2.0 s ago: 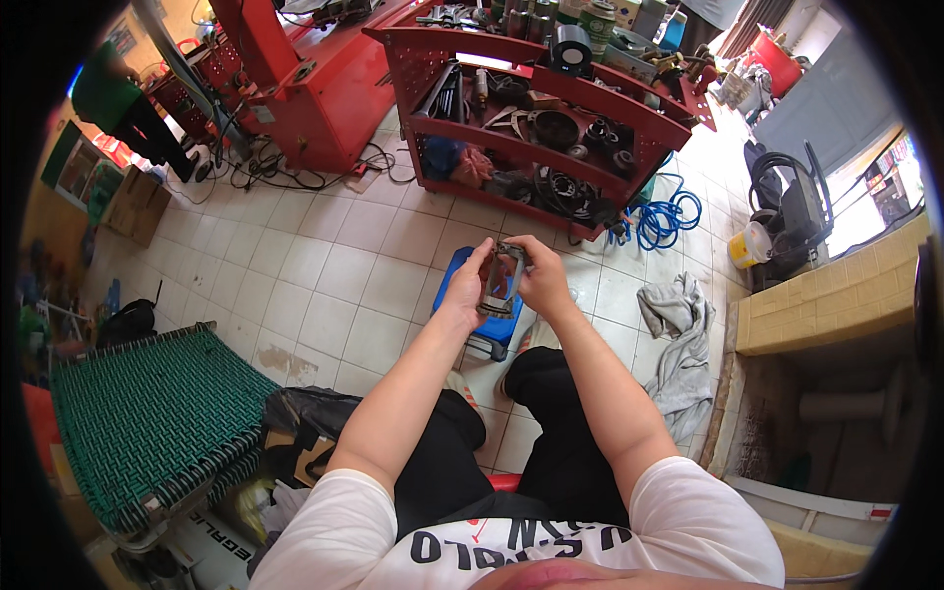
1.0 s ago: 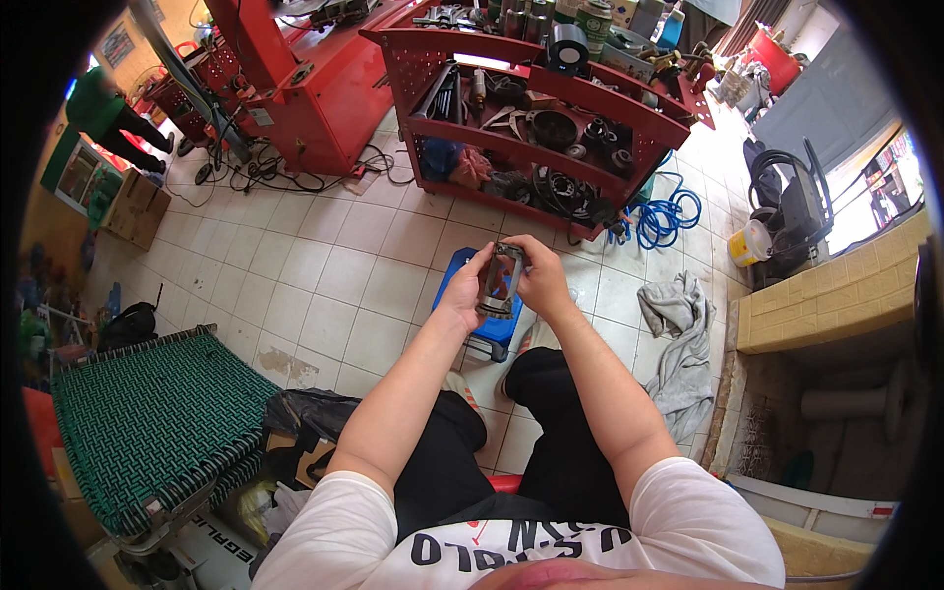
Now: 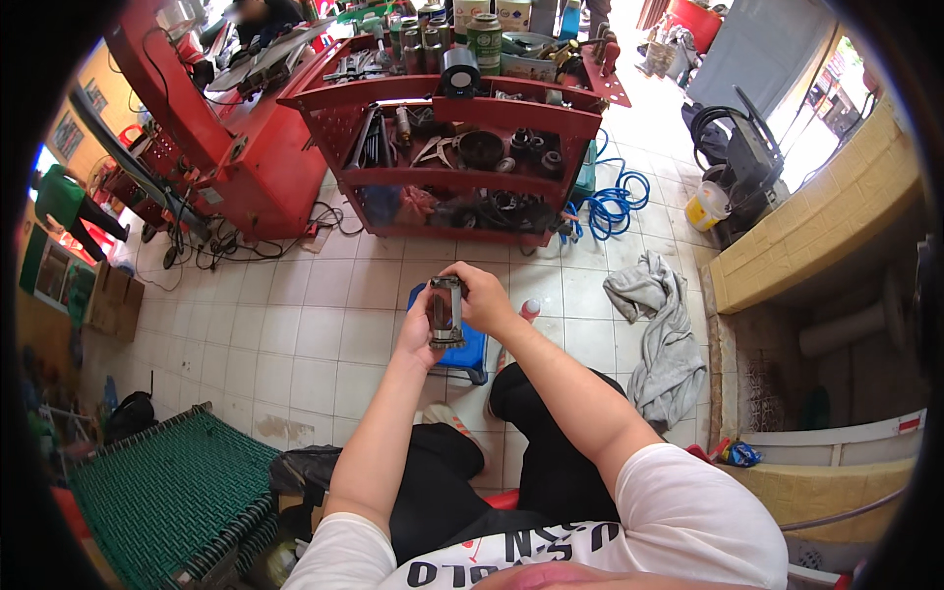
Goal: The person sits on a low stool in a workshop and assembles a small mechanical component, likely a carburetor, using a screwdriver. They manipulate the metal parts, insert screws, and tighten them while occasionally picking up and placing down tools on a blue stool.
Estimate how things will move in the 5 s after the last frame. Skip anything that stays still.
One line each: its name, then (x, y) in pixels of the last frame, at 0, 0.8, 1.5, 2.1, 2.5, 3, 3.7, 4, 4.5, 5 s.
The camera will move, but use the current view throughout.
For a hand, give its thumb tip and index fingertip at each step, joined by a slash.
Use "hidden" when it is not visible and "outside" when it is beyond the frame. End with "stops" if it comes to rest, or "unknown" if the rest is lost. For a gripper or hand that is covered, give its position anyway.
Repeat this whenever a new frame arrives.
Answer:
right hand: (441, 293)/(445, 277) (457, 291)/(441, 263) (443, 303)/(451, 277) (449, 307)/(451, 278) stops

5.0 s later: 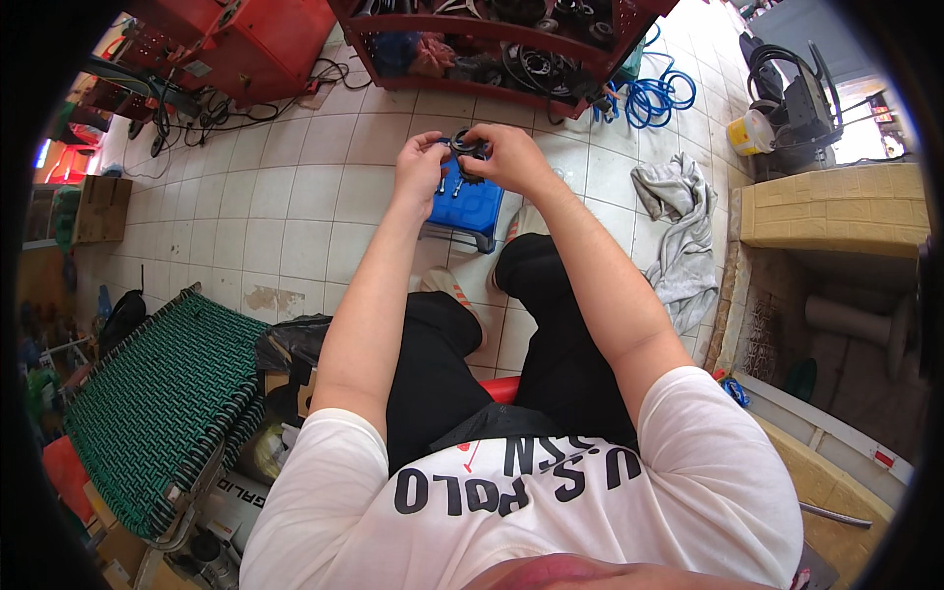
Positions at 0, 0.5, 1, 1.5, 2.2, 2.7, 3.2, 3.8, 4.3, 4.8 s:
left hand: (446, 144)/(439, 135) (445, 141)/(434, 127) (450, 131)/(444, 127) (449, 128)/(447, 129) (448, 128)/(447, 123) (447, 127)/(446, 126) (448, 128)/(436, 114) stops
right hand: (466, 163)/(469, 143) (465, 152)/(471, 133) (468, 141)/(473, 130) stops

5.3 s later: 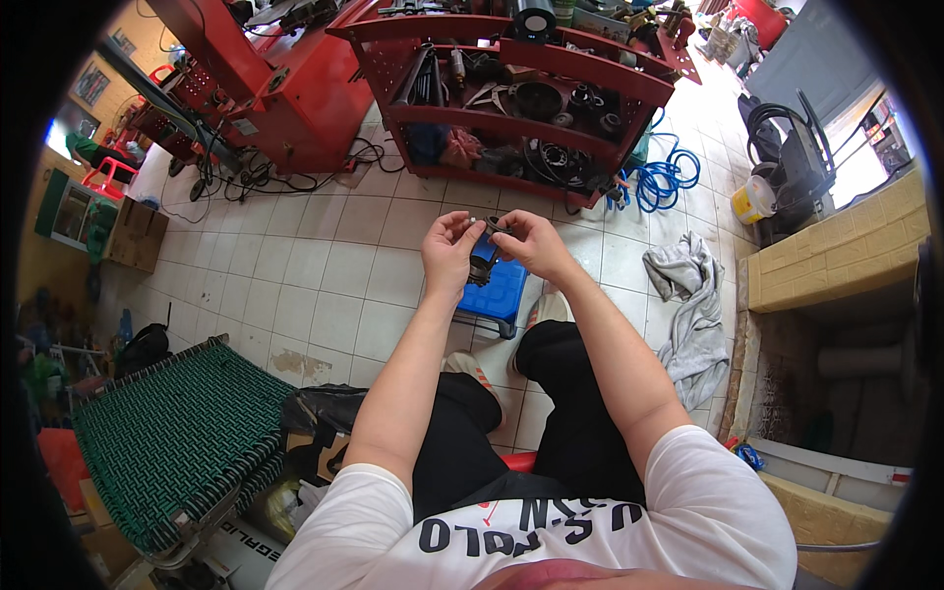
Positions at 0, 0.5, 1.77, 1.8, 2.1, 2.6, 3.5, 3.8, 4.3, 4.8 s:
dark metal bracket with ring ends: (484, 257) (484, 255) (485, 248) (485, 248) (489, 252) (498, 268) (496, 282) (504, 269) (503, 275) (501, 282)
small thin metal wrench: (474, 221) (473, 222) (467, 226) (467, 226) (472, 231) (462, 245) hidden hidden hidden (463, 282)
left hand: (479, 224)/(466, 213) (478, 225)/(466, 216) (473, 226)/(464, 219) (473, 226)/(464, 220) (475, 229)/(467, 224) (445, 231)/(444, 229) (469, 232)/(473, 222) (502, 258)/(518, 253) unknown
right hand: (493, 236)/(497, 231) (492, 239)/(501, 232) (487, 247)/(502, 234) (487, 248)/(502, 234) (490, 253)/(503, 235) (501, 282)/(500, 261) (510, 288)/(505, 273) (501, 284)/(504, 262) (576, 355)/(583, 336) (581, 365)/(586, 350)

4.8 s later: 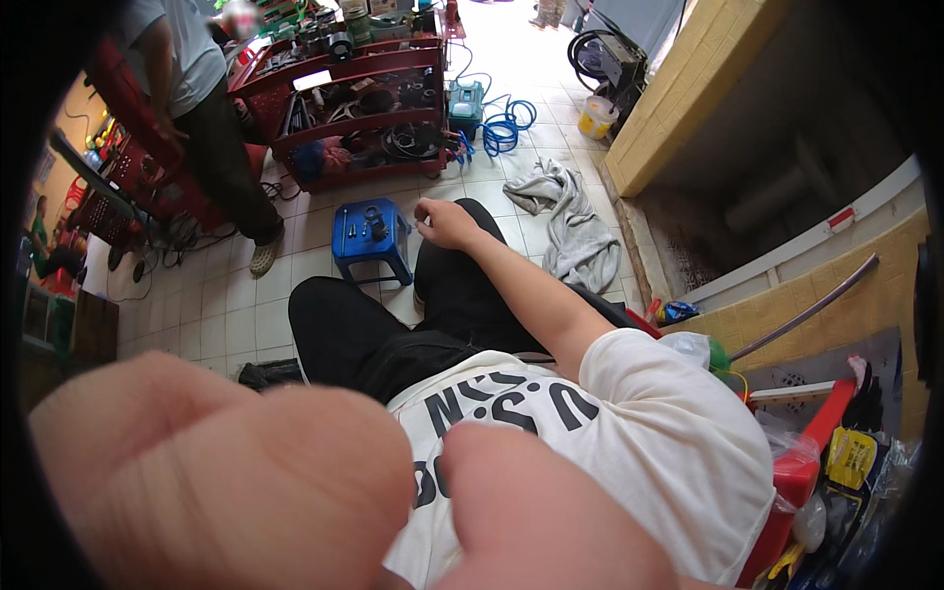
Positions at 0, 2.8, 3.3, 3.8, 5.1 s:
right hand: (418, 224)/(420, 215) (487, 466)/(413, 429) (517, 504)/(415, 461) unknown

